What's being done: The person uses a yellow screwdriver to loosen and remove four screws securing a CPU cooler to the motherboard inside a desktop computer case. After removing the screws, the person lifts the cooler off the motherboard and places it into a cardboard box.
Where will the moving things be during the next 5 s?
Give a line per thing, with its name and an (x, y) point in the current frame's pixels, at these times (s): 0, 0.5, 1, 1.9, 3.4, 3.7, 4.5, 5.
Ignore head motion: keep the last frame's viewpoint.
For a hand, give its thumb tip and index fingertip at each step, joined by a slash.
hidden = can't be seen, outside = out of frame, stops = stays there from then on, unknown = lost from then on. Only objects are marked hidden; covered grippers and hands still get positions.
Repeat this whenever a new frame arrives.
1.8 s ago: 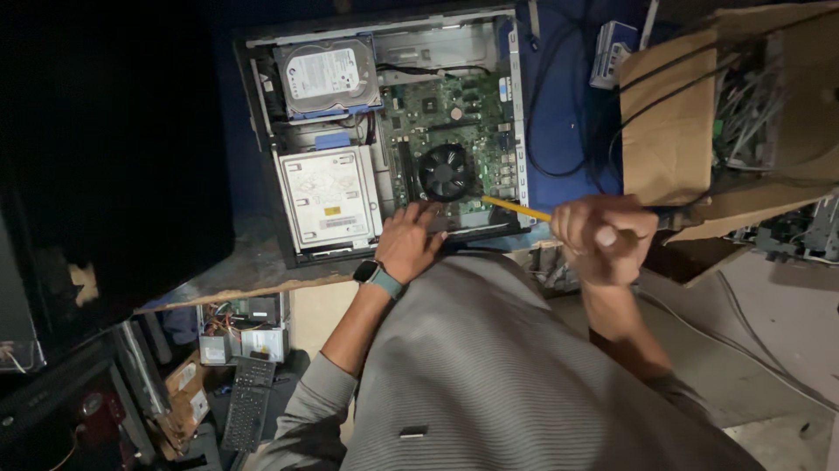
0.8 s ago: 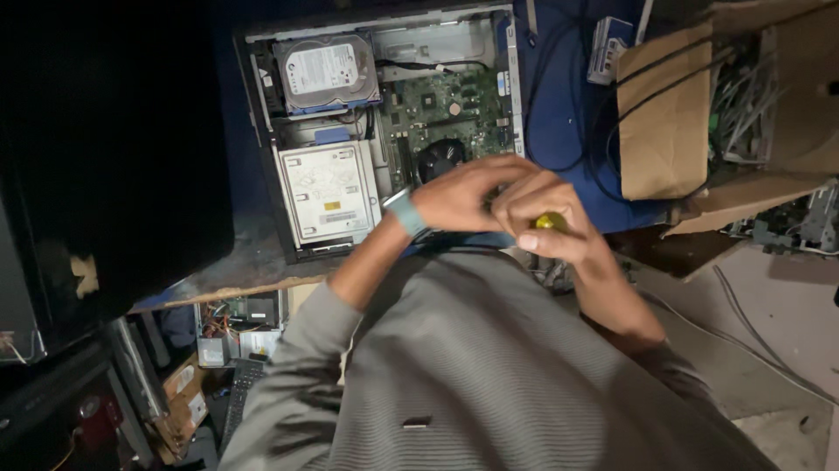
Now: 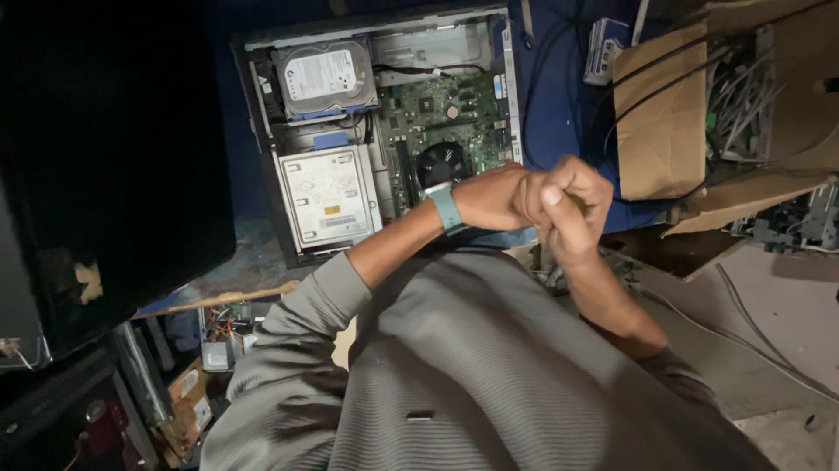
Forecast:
yellow screwdriver: (561, 203) (548, 214) (518, 180) (525, 197) (512, 204) (510, 200) (509, 195) (515, 201)
left hand: (532, 223)/(529, 209) (532, 230)/(527, 216) (531, 186)/(521, 180) (531, 208)/(538, 181) (498, 206)/(505, 189) (498, 202)/(498, 191) stops
right hand: (554, 187)/(553, 200) (551, 211)/(538, 237) (520, 166)/(523, 178) (544, 186)/(560, 185) (524, 215)/(524, 191) (530, 208)/(518, 185) (517, 207)/(528, 175) (521, 211)/(548, 182)

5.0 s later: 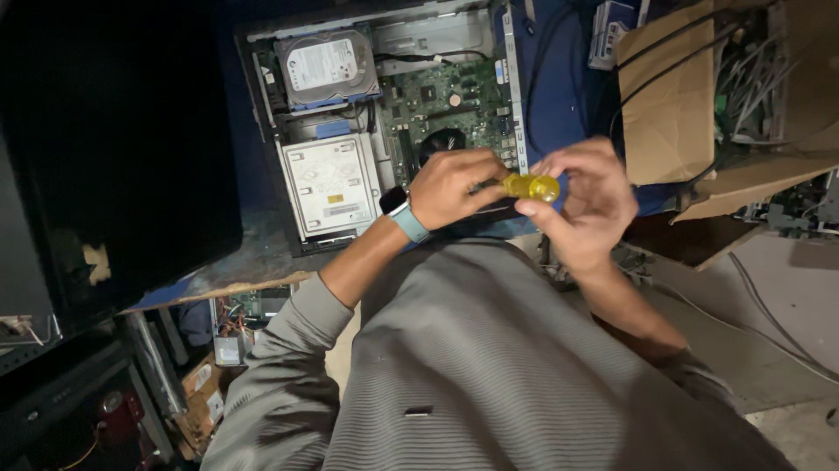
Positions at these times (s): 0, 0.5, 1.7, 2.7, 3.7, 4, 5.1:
yellow screwdriver: (518, 186) (523, 178) (526, 162) (509, 180) (508, 179) (498, 181) (498, 184)
left hand: (505, 189)/(500, 178) (506, 185)/(510, 172) (515, 166)/(515, 154) (514, 186)/(510, 168) (504, 188)/(502, 170) (499, 184)/(493, 166) (495, 193)/(486, 178)
right hand: (523, 195)/(550, 164) (548, 179)/(536, 156) (530, 186)/(542, 145) (558, 204)/(551, 184) (531, 206)/(546, 171) (559, 213)/(529, 196) (535, 216)/(532, 191)

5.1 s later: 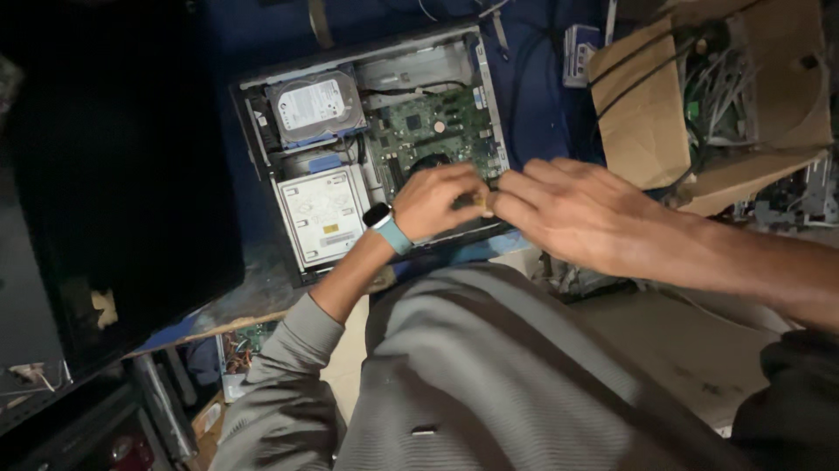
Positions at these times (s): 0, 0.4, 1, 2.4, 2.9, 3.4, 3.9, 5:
yellow screwdriver: (486, 203) (500, 212) (523, 203) (503, 172) (495, 171) (488, 164) (481, 182) (474, 144)
left hand: (485, 212)/(476, 198) (485, 213)/(481, 200) (426, 168)/(428, 160) (402, 191)/(413, 175) (403, 189)/(415, 174) (404, 191)/(416, 172) (402, 189)/(415, 172) (479, 164)/(480, 153)
right hand: (523, 232)/(517, 208) (499, 238)/(492, 203) (550, 210)/(551, 199) (560, 186)/(526, 209) (546, 192)/(519, 212) (530, 177)/(513, 201) (482, 197)/(486, 209) (468, 127)/(489, 157)

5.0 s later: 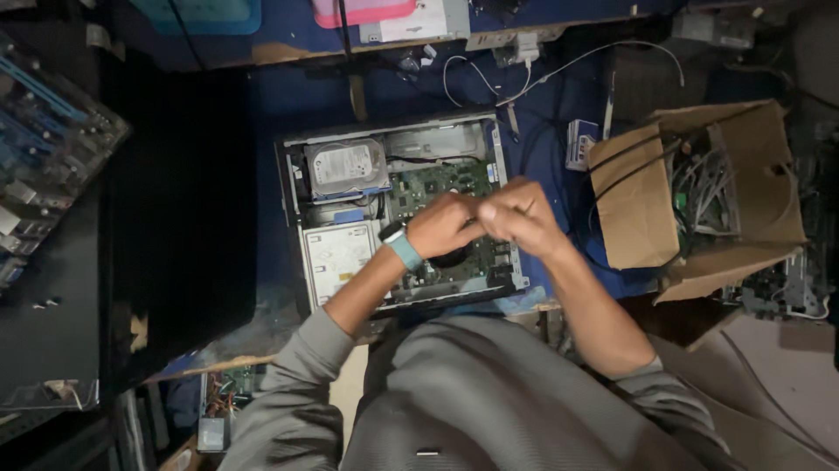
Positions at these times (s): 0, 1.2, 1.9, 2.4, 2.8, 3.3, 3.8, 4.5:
yellow screwdriver: (485, 212) (507, 209) (513, 202) (495, 195) (487, 205) (491, 201) (482, 191) (482, 198)
left hand: (487, 229)/(489, 220) (514, 224)/(512, 206) (496, 226)/(500, 210) (480, 214)/(482, 205) (482, 218)/(485, 209) (494, 211)/(481, 199) (483, 203)/(471, 187) (477, 210)/(471, 195)
right hand: (483, 198)/(499, 225) (481, 207)/(516, 221) (494, 207)/(531, 216) (472, 196)/(509, 192) (495, 221)/(501, 202) (499, 208)/(510, 191) (491, 210)/(499, 182) (492, 216)/(497, 189)

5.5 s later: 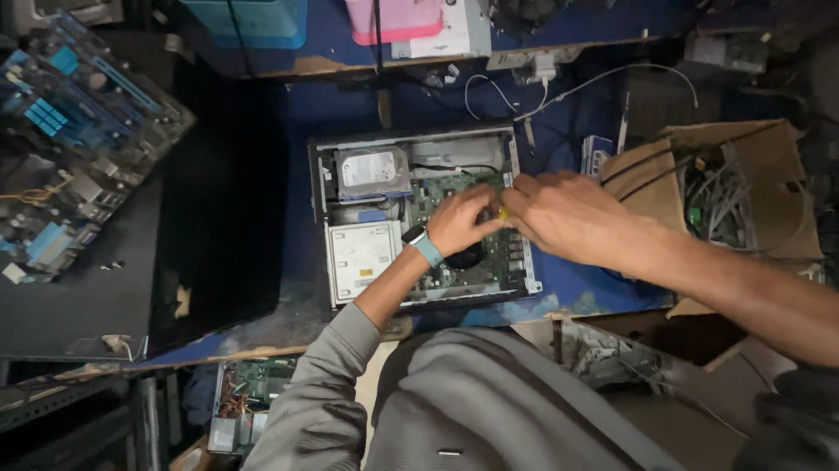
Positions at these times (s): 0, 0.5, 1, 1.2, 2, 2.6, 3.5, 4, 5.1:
yellow screwdriver: (503, 213) (504, 205) (505, 195) (500, 207) (508, 211) (506, 216) (520, 208) (512, 213) (510, 211)
left hand: (505, 224)/(492, 207) (505, 221)/(493, 204) (501, 218)/(489, 209) (503, 220)/(490, 207) (506, 226)/(498, 214) (506, 225)/(506, 213) (509, 230)/(506, 216) (507, 227)/(503, 217) (509, 230)/(499, 218)
right hand: (511, 222)/(522, 206) (504, 209)/(526, 197) (514, 215)/(527, 196) (529, 214)/(512, 200) (521, 223)/(530, 204) (534, 223)/(519, 196) (542, 233)/(522, 205) (528, 232)/(532, 206) (542, 225)/(529, 196)

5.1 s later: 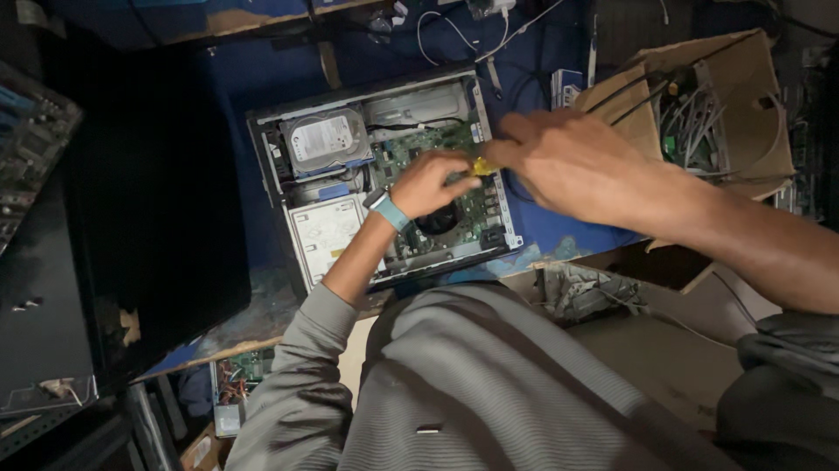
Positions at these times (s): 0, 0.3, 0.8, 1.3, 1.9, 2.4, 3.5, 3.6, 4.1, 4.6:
yellow screwdriver: (481, 166) (486, 161) (484, 160) (488, 161) (475, 159) (503, 148) (470, 169) (462, 168) (459, 160) (450, 171)
left hand: (482, 185)/(470, 172) (483, 180)/(469, 167) (479, 178)/(472, 163) (476, 176)/(470, 164) (475, 177)/(457, 164) (431, 181)/(434, 161) (462, 239)/(427, 209) (467, 238)/(430, 209) (474, 239)/(442, 213) (468, 247)/(438, 217)
right hand: (517, 179)/(500, 150) (525, 175)/(505, 152) (516, 183)/(498, 147) (505, 175)/(500, 140) (476, 179)/(468, 140) (513, 157)/(517, 123) (522, 156)/(494, 171) (507, 158)/(486, 171) (497, 140)/(484, 162) (474, 164)/(471, 178)

